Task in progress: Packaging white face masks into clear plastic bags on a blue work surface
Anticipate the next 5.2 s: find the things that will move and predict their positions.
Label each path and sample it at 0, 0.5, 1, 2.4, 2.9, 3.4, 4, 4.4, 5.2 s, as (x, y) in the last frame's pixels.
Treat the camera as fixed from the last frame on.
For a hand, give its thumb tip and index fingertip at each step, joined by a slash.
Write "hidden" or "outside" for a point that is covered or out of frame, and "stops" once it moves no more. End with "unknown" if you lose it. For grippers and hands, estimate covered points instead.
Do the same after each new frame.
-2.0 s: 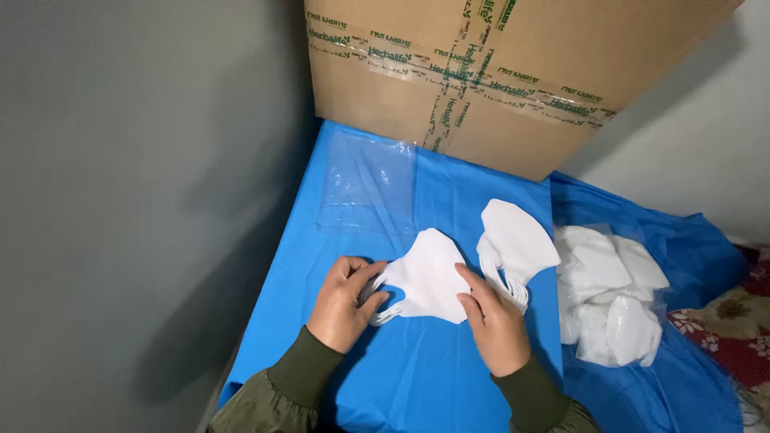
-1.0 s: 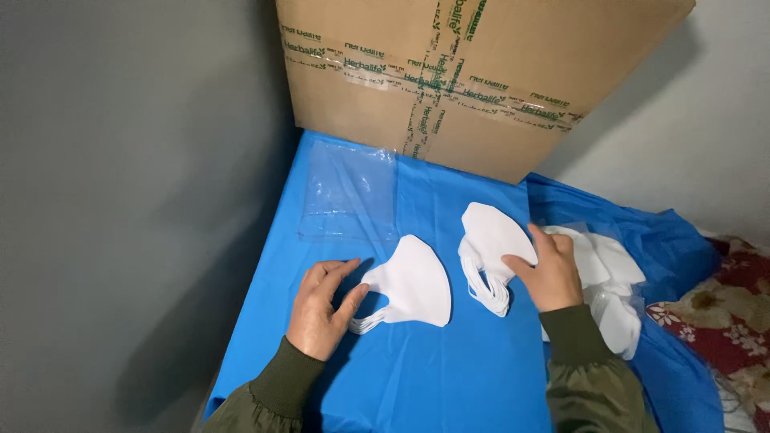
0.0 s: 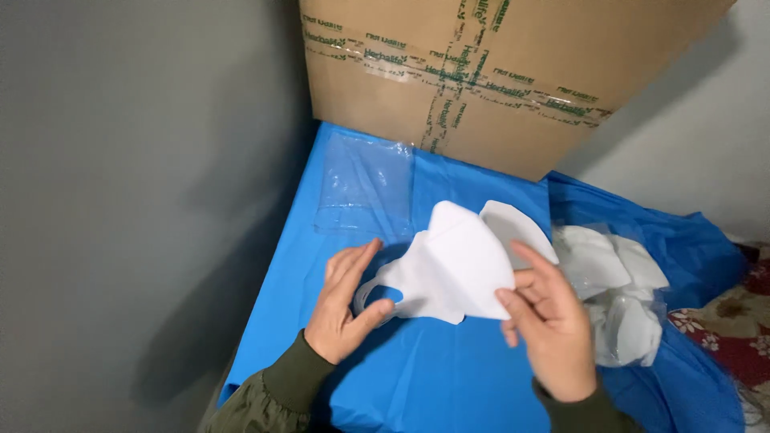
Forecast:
white face mask: (463, 262) (425, 273) (422, 278) (425, 279) hidden hidden hidden hidden hidden
white face mask: (519, 231) (519, 231) (519, 231) (509, 238) (446, 262) (424, 276) stops
left hand: (388, 306)/(378, 245) (371, 279)/(376, 256) (366, 286)/(377, 268) (376, 283)/(371, 256) (388, 304)/(372, 244) (374, 284)/(376, 261) (366, 286)/(378, 270) (374, 293)/(372, 263) (377, 277)/(369, 257)
right hand: (500, 296)/(513, 244) (461, 298)/(466, 261) (452, 301)/(449, 276) (527, 255)/(542, 230) (484, 292)/(483, 257) (460, 295)/(463, 259) (456, 297)/(448, 272) (467, 295)/(463, 270) (520, 255)/(547, 222)

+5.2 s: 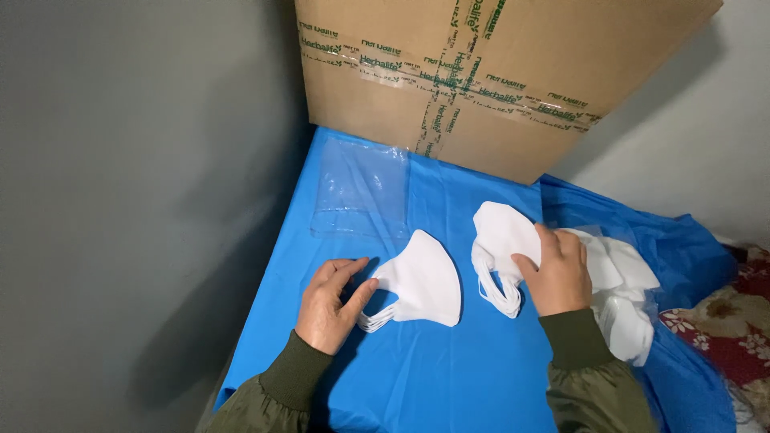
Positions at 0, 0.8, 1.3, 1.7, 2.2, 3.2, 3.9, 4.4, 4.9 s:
white face mask: (504, 239) (426, 275) (423, 280) (420, 280) (422, 282) (422, 281) hidden hidden hidden
white face mask: hidden (512, 244) (512, 244) (512, 244) (512, 244) (504, 244) (428, 272) (421, 280) (421, 281)
left hand: (375, 279)/(367, 260) (384, 295)/(370, 246) (372, 289)/(374, 263) (360, 295)/(386, 265) (369, 295)/(383, 272) (374, 287)/(373, 261) (368, 281)/(371, 254) (370, 294)/(375, 265) (368, 293)/(385, 277)
right hand: (516, 257)/(541, 225) (467, 300)/(469, 261) (457, 295)/(456, 263) (454, 298)/(445, 274) (461, 300)/(450, 275) (536, 253)/(539, 239) (468, 291)/(469, 257) (456, 297)/(451, 268) (457, 300)/(446, 276)

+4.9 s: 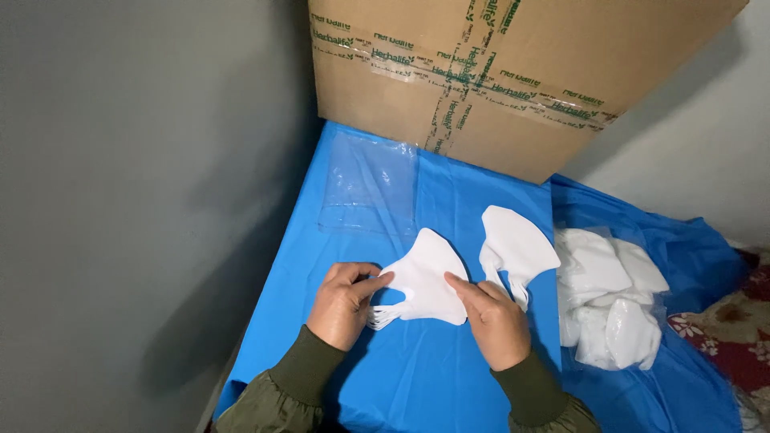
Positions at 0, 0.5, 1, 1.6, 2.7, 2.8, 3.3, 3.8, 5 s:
white face mask: (520, 244) (520, 244) (514, 243) (512, 242) (428, 276) (428, 276) (426, 278) (428, 279) hidden
white face mask: hidden hidden hidden hidden (518, 245) (518, 245) (518, 245) (518, 245) (441, 265)
left hand: (373, 288)/(390, 273) (383, 287)/(383, 256) (377, 281)/(379, 255) (378, 281)/(379, 257) (379, 286)/(382, 260) (377, 290)/(382, 260) (375, 287)/(390, 270) (389, 294)/(383, 253) (395, 308)/(375, 239)
right hand: (462, 298)/(452, 274) (531, 260)/(542, 231) (521, 264)/(552, 225) (540, 258)/(547, 237) (464, 291)/(462, 262) (462, 292)/(458, 264) (462, 297)/(451, 272) (532, 258)/(542, 230) (481, 290)/(482, 256)

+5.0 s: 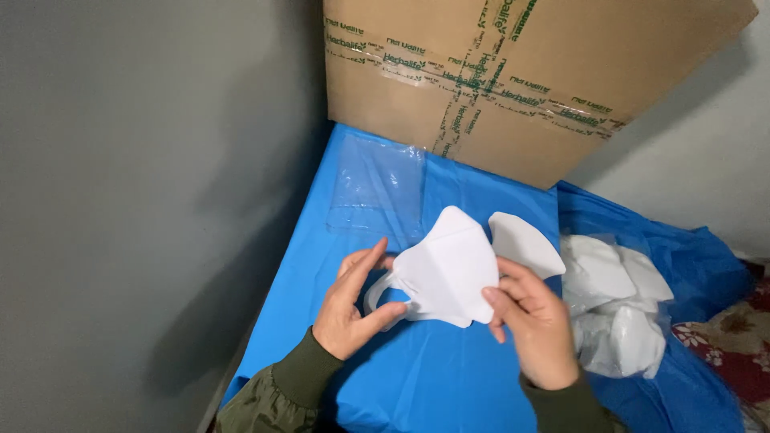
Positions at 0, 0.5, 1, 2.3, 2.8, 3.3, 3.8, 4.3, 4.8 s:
white face mask: (448, 267) (440, 274) (433, 280) (436, 282) (436, 282) (436, 282) hidden hidden hidden
white face mask: (527, 245) (527, 245) (527, 245) (521, 246) (520, 245) (499, 248) (440, 273) (436, 279) (434, 279)
left hand: (402, 309)/(383, 240) (380, 280)/(385, 254) (373, 289)/(400, 268) (391, 289)/(385, 251) (388, 286)/(384, 253) (392, 293)/(387, 246) (375, 276)/(381, 253) (379, 288)/(396, 261) (380, 286)/(396, 270)
right hand: (487, 293)/(488, 260) (479, 292)/(488, 256) (465, 299)/(461, 273) (527, 265)/(553, 234) (526, 268)/(554, 234) (534, 278)/(533, 252) (477, 295)/(485, 253) (467, 297)/(463, 268) (469, 299)/(459, 272)

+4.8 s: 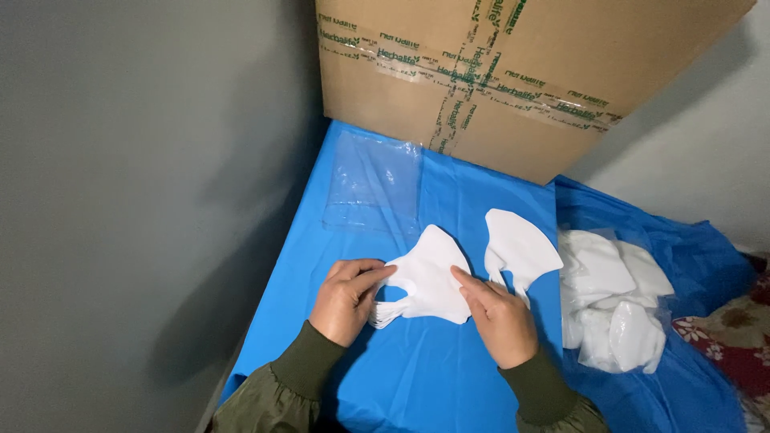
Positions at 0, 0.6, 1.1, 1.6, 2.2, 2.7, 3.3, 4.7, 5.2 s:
white face mask: (523, 247) (523, 247) (515, 246) (461, 257) (432, 273) (430, 276) (433, 277) hidden hidden
white face mask: hidden hidden hidden (523, 241) (523, 241) (523, 241) (523, 241) (453, 260) (432, 270)
left hand: (377, 283)/(393, 267) (380, 280)/(374, 244) (379, 278)/(376, 248) (385, 305)/(377, 236) (375, 278)/(380, 256) (370, 291)/(395, 269) (389, 292)/(394, 263) (389, 304)/(384, 244) (385, 301)/(368, 230)
right hand: (466, 295)/(457, 269) (526, 262)/(563, 225) (544, 259)/(552, 244) (507, 281)/(506, 251) (472, 288)/(472, 256) (470, 291)/(455, 267) (496, 278)/(492, 251) (489, 284)/(497, 248) (468, 300)/(486, 252)

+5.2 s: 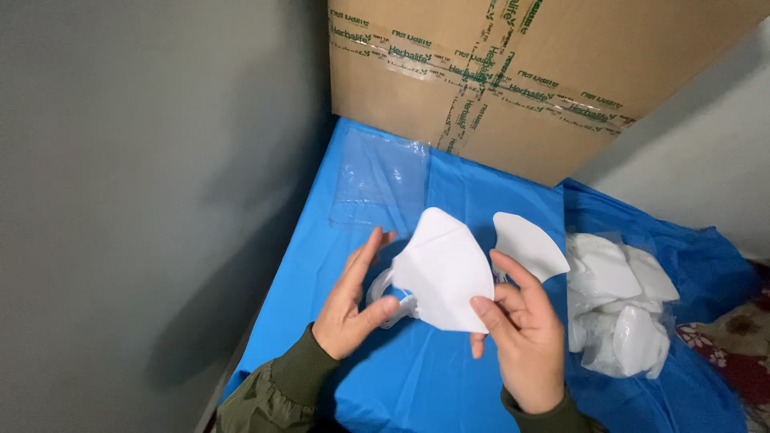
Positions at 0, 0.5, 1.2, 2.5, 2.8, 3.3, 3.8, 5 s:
white face mask: (531, 247) (531, 247) (531, 247) (524, 248) (522, 249) (491, 254) (444, 272) (440, 277)
left hand: (393, 302)/(376, 230) (383, 274)/(386, 246) (385, 282)/(399, 264) (388, 282)/(386, 250) (389, 281)/(386, 249) (395, 304)/(391, 239) (383, 279)/(390, 254) (396, 290)/(392, 247)
right hand: (476, 302)/(494, 254) (476, 286)/(487, 250) (466, 294)/(462, 270) (531, 262)/(555, 237) (549, 260)/(556, 251) (520, 285)/(524, 258) (479, 287)/(486, 254) (526, 266)/(526, 244)

